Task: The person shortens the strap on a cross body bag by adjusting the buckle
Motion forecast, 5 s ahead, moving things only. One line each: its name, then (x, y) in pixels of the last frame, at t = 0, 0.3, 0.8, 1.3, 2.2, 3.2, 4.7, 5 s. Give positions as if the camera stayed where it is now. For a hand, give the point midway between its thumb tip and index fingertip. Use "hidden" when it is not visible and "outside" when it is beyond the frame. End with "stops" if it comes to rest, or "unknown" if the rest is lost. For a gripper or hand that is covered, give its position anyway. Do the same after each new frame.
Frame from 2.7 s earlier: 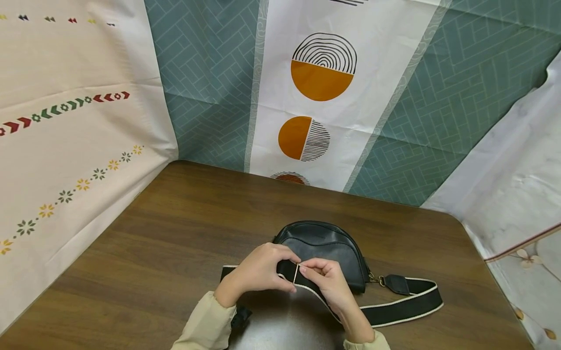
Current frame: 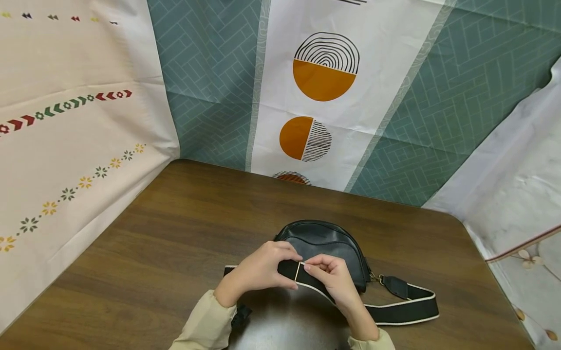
right hand: (302, 268) (300, 267) (309, 272) (300, 269) (308, 273) (314, 272) (307, 271) (303, 270)

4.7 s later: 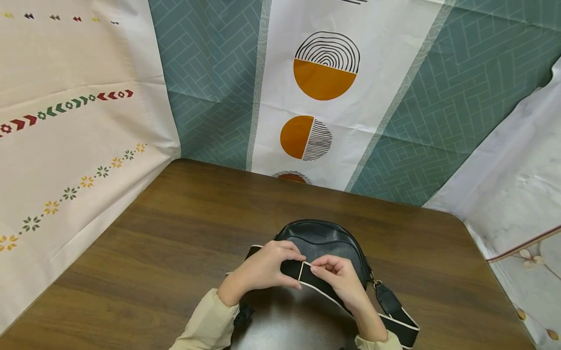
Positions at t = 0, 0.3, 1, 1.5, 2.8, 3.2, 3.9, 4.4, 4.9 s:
black bag strap with white edges and buckle: (307, 275) (308, 277) (307, 273) (310, 277) (300, 262) (299, 259) (293, 269) stops
left hand: (303, 276) (304, 279) (301, 273) (307, 278) (303, 268) (288, 267) (270, 276) (266, 280) (270, 277)
right hand: (308, 270) (304, 269) (316, 273) (307, 269) (295, 264) (299, 263) (306, 261) stops

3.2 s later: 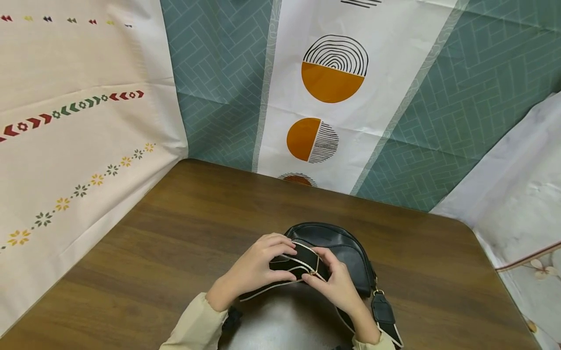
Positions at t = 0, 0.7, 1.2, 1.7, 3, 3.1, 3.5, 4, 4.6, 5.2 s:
black bag strap with white edges and buckle: (304, 261) (298, 270) (296, 272) (298, 271) (295, 269) (295, 268) (298, 265) (299, 265) (300, 264) (301, 271)
left hand: (293, 269) (275, 277) (271, 282) (275, 278) (260, 259) (253, 256) (240, 250) (230, 247) (218, 241) (226, 247)
right hand: (304, 265) (311, 263) (312, 262) (313, 263) (322, 274) (326, 274) (333, 273) (335, 271) (337, 272) (332, 271)

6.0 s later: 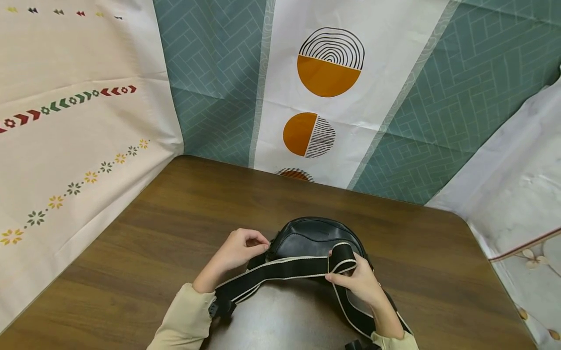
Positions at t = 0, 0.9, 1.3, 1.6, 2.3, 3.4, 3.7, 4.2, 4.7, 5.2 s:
black bag strap with white edges and buckle: (302, 267) (309, 269) (311, 269) (311, 270) (310, 273) (308, 262) (309, 262) (310, 263) (313, 267) (319, 271)
left hand: (265, 248) (303, 257) (308, 257) (313, 258) (314, 263) (270, 253) (269, 251) (274, 250) (300, 257) (331, 278)

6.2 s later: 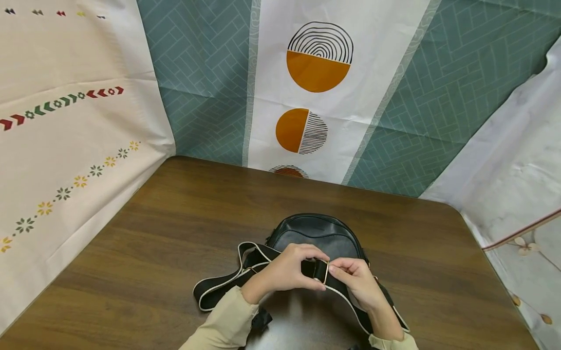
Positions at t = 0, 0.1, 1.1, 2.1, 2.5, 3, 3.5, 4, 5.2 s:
left hand: (326, 275) (325, 275) (322, 272) (319, 269) (315, 272) (317, 275) (314, 271) (318, 276) (314, 267)

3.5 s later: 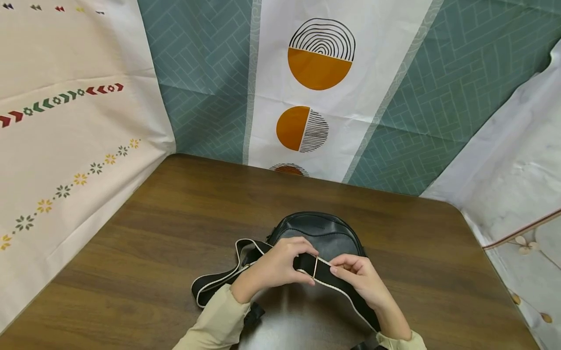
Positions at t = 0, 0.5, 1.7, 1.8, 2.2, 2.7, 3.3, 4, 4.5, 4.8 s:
right hand: (327, 270) (318, 267) (326, 269) (324, 267) (318, 266) (313, 266) (324, 267) (317, 261) (329, 269) (330, 268)

